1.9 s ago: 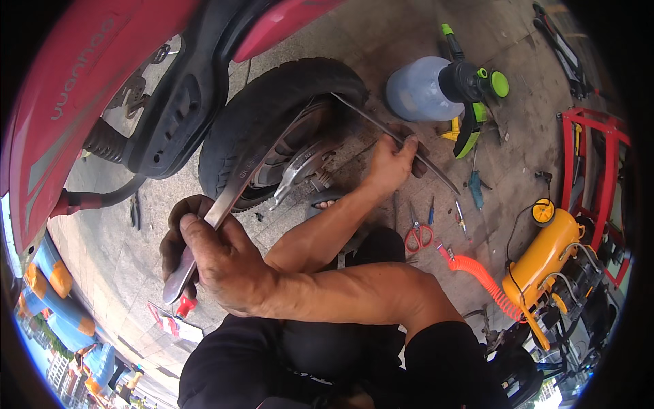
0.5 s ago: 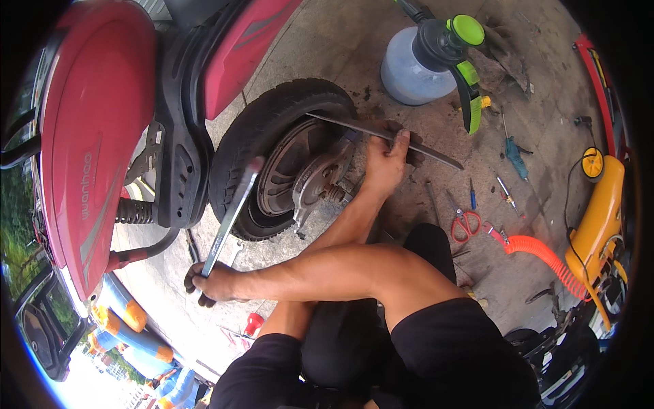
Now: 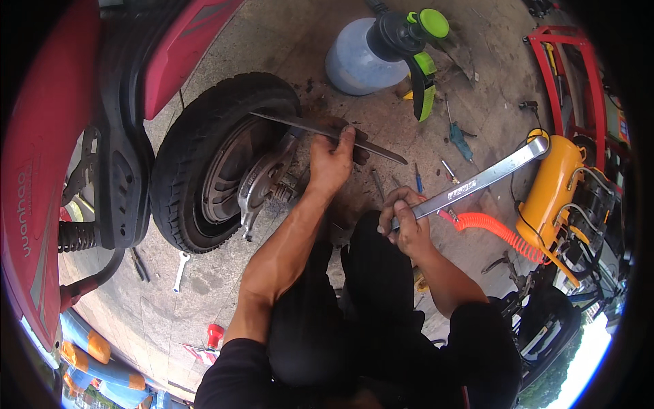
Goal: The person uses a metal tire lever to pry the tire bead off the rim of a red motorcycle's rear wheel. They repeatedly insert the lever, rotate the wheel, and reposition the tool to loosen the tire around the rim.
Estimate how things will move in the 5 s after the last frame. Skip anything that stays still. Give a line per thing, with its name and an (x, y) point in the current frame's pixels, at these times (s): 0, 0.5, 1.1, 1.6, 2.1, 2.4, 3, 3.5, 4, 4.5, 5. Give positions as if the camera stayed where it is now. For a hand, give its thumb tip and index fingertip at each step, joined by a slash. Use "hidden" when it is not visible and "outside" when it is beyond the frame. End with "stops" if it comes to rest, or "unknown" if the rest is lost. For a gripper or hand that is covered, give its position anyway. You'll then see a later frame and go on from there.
long dark metal tire lever: (331, 134) (347, 145) (367, 130) (365, 133) (364, 147) (361, 150) (357, 140) (350, 133) (358, 114) (299, 134) (359, 110)
shiny chrome tire lever: (470, 187) (407, 171) (395, 159) (395, 159) (395, 159) (395, 159) (395, 159) (395, 159) (395, 159) hidden hidden
motorcycle wheel with black tire: (230, 164) (230, 164) (230, 164) (236, 165) (241, 172) (239, 178) (235, 169) (231, 165) stops
left hand: (351, 127)/(348, 126) (364, 138)/(356, 134) (251, 237)/(190, 214) (222, 226)/(178, 221) (225, 232)/(182, 227) (224, 233)/(184, 228) (223, 227)/(186, 226) (220, 232)/(182, 216) (217, 229)/(183, 211) (216, 225)/(187, 205) (216, 228)/(185, 206)
right hand: (396, 203)/(387, 205) (411, 195)/(418, 183) (425, 175)/(420, 152) (433, 175)/(422, 145) (430, 184)/(418, 156) (425, 187)/(414, 159) (425, 178)/(413, 152) (428, 173)/(412, 150) (437, 146)/(423, 134) (260, 109)/(223, 72) (368, 124)/(365, 115)

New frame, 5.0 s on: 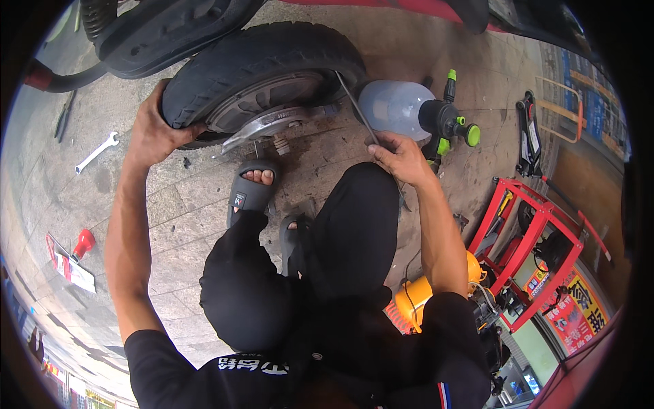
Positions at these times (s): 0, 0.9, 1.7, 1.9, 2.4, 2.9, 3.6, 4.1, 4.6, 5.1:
motorcycle wheel with black tire: (264, 90) (262, 89) (242, 90) (242, 90) (241, 90) (246, 92) (248, 92) (247, 91) (247, 91) (252, 87)
left hand: (199, 130)/(185, 87) (198, 128)/(183, 86) (207, 125)/(191, 83) (210, 122)/(194, 81) (211, 133)/(185, 80) (203, 146)/(197, 111) (206, 140)/(194, 101) (204, 137)/(201, 98) (211, 130)/(199, 87) (205, 131)/(201, 90)
right hand: (370, 148)/(369, 141) (374, 151)/(372, 142) (268, 77)/(263, 17) (267, 74)/(268, 18) (271, 78)/(270, 18) (277, 85)/(276, 22) (294, 81)/(279, 25) (292, 77)/(281, 22) (292, 79)/(280, 21) (302, 73)/(278, 26)

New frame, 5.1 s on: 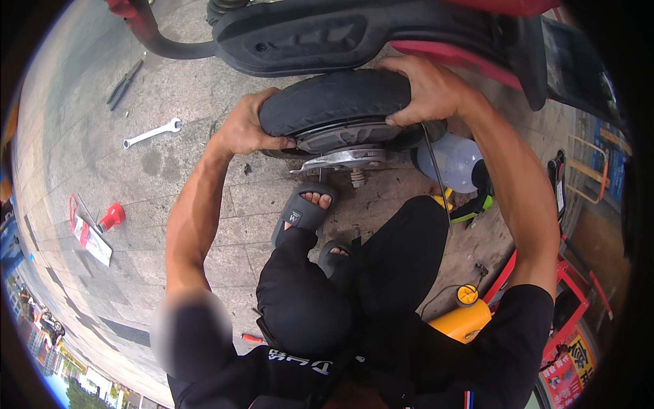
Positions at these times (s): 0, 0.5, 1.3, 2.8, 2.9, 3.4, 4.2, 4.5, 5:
long dark metal tire lever: (437, 174) (437, 174) (437, 174) (447, 196) (448, 200) (462, 212) stops
shiny chrome tire lever: hidden hidden hidden (437, 265) (437, 265) (437, 265) (421, 273) (359, 200) (336, 149)
motorcycle wheel with black tire: (342, 118) (340, 118) (356, 119) (374, 130) (372, 129) (374, 137) (370, 133) (367, 134) (365, 144)
left hand: (289, 147)/(289, 106) (284, 146)/(283, 100) (366, 114)/(376, 71) (399, 141)/(412, 106) (400, 139)/(410, 105) (402, 127)/(417, 108) (407, 134)/(418, 118) (413, 139)/(417, 114) (417, 154)/(414, 122)
right hand: (395, 119)/(377, 68) (384, 122)/(379, 68) (390, 120)/(383, 78) (441, 195)/(440, 189) (442, 199)/(441, 193) (390, 248)/(391, 248) (418, 318)/(412, 313) (355, 222)/(347, 231) (346, 151)/(346, 159)

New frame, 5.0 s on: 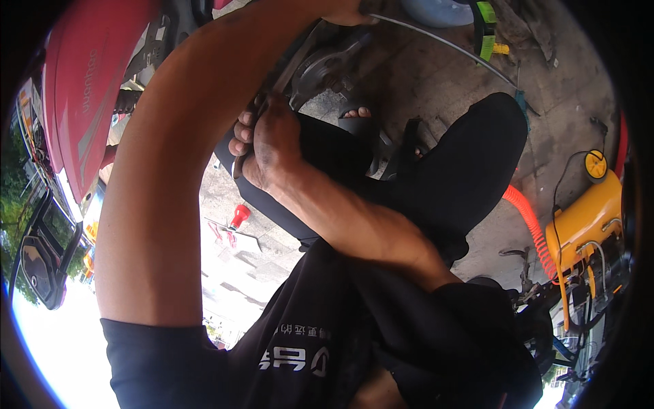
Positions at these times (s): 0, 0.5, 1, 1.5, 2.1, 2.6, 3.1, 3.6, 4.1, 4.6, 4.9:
shiny chrome tire lever: (280, 87) (286, 70) (292, 54) (297, 41) (286, 44) (287, 40) (297, 58) (295, 57) (297, 61) (288, 67) (292, 67)
motorcycle wheel with black tire: (315, 56) (330, 48) (341, 44) (320, 50) (316, 47) (316, 45) (300, 55) stops
left hand: (368, 23)/outside (375, 25)/(358, 2) (375, 28)/(363, 4) (371, 25)/outside (371, 28)/(350, 1) (372, 26)/(352, 2) (372, 23)/(352, 2) (368, 18)/outside (365, 16)/outside (359, 14)/outside (357, 13)/outside
right hand: (265, 92)/(256, 103) (292, 40)/(268, 48) (295, 17)/(276, 18) (289, 26)/(260, 33) (271, 50)/(258, 54) (263, 42)/(256, 48) (270, 63)/(264, 73) (266, 59)/(265, 66) (270, 69)/(268, 77) (262, 86)/(268, 84) (270, 89)/(271, 91)

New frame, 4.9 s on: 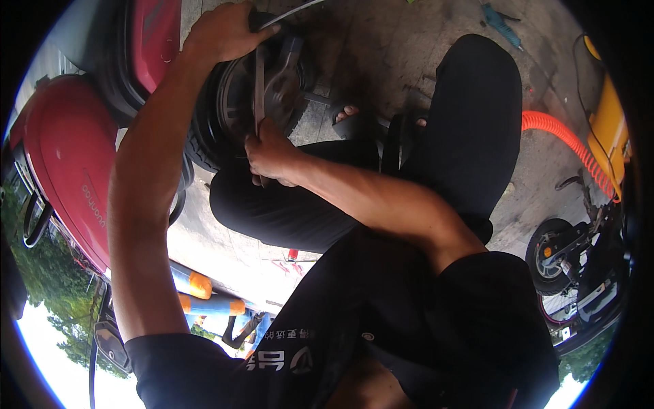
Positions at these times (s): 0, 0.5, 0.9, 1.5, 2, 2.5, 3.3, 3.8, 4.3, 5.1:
shiny chrome tire lever: (260, 105) (292, 100) (312, 87) (326, 63) (334, 52) (332, 31) (342, 33) (349, 37) (349, 37) (337, 29)
left hand: (273, 30)/(245, 23) (259, 28)/(247, 13) (258, 32)/(246, 14) (249, 38)/(237, 23) (244, 41)/(236, 25) (243, 47)/(237, 27) (249, 60)/(240, 32) (253, 60)/(242, 32) (257, 55)/(244, 33) (258, 55)/(244, 30)
right hand: (245, 136)/(248, 137) (285, 129)/(282, 128) (318, 111)/(302, 87) (352, 83)/(322, 61) (358, 65)/(329, 46) (358, 23)/(338, 18) (385, 28)/(383, 20) outside outside (347, 15)/outside

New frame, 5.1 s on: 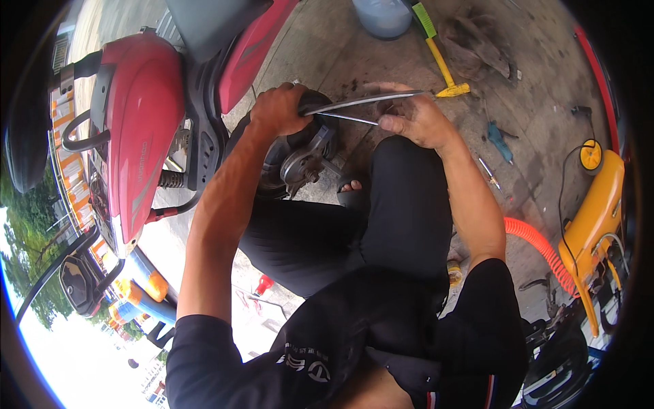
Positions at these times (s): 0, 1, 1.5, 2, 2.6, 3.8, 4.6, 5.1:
long dark metal tire lever: (368, 99) (337, 105) (348, 123) (429, 103) hidden hidden hidden hidden
shiny chrome tire lever: (370, 123) (341, 117) (341, 117) (341, 117) hidden hidden (366, 109) (365, 109)
motorcycle wheel with black tire: (288, 148) (282, 148) (286, 146) (289, 146) (286, 148) (275, 150) (288, 143) (290, 145)
left hand: (308, 117)/(305, 92) (273, 136)/(260, 113) (276, 138)/(262, 115) (278, 135)/(261, 112) (276, 135)/(260, 111) (246, 190)/(241, 181) (266, 181)/(240, 166) (265, 183)/(245, 168)
right hand: (380, 121)/(370, 90) (362, 104)/(380, 97) (382, 128)/(400, 126) (450, 116)/(459, 116) (281, 123)/(262, 96) (282, 124)/(262, 98) (369, 117)/(375, 114) (363, 111)/(369, 107)

